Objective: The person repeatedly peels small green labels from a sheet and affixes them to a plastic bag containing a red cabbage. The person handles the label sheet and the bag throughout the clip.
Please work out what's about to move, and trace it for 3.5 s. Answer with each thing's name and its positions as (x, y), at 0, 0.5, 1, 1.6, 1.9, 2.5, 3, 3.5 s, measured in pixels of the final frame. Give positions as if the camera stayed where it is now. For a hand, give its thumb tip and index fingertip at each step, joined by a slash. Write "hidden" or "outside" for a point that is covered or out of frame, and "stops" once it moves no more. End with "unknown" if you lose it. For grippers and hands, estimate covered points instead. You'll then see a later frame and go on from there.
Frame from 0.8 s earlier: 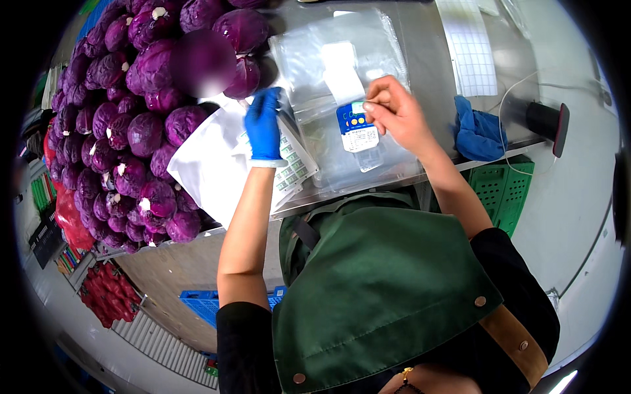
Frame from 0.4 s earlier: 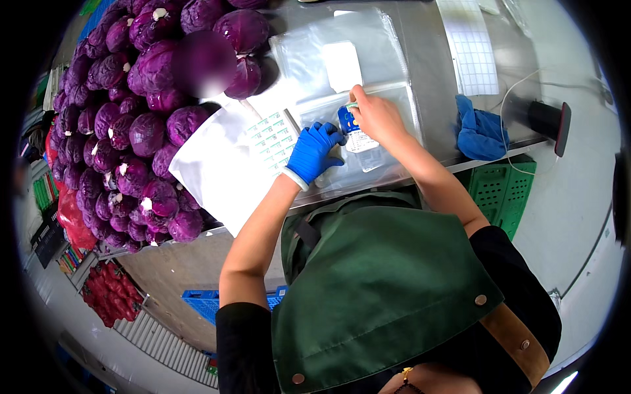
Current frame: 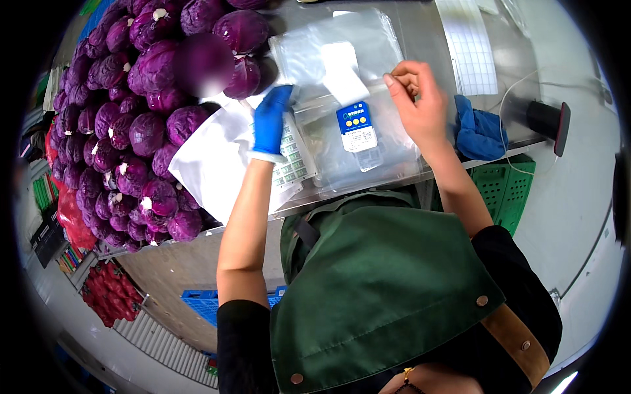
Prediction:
sheet of green labels: (284, 163) (277, 170) (275, 171) (267, 172) (268, 175) (304, 175) (317, 168) (311, 164)
clear plastic bag with blue label: (344, 86) (340, 61) stops
left hand: (291, 97)/(295, 95) (290, 149)/(296, 140) (284, 150)/(297, 138) (273, 146)/(277, 133) (269, 149)/(272, 130) (285, 157)/(285, 147) (294, 156)/(292, 148) (264, 144)/(261, 136)
right hand: (383, 81)/(393, 74) (391, 128)/(394, 113) (465, 134)/(476, 142) (341, 162)/(338, 144) (310, 158)/(307, 128) (313, 145)/(318, 134) (326, 137)/(334, 133) (340, 131)/(349, 132)

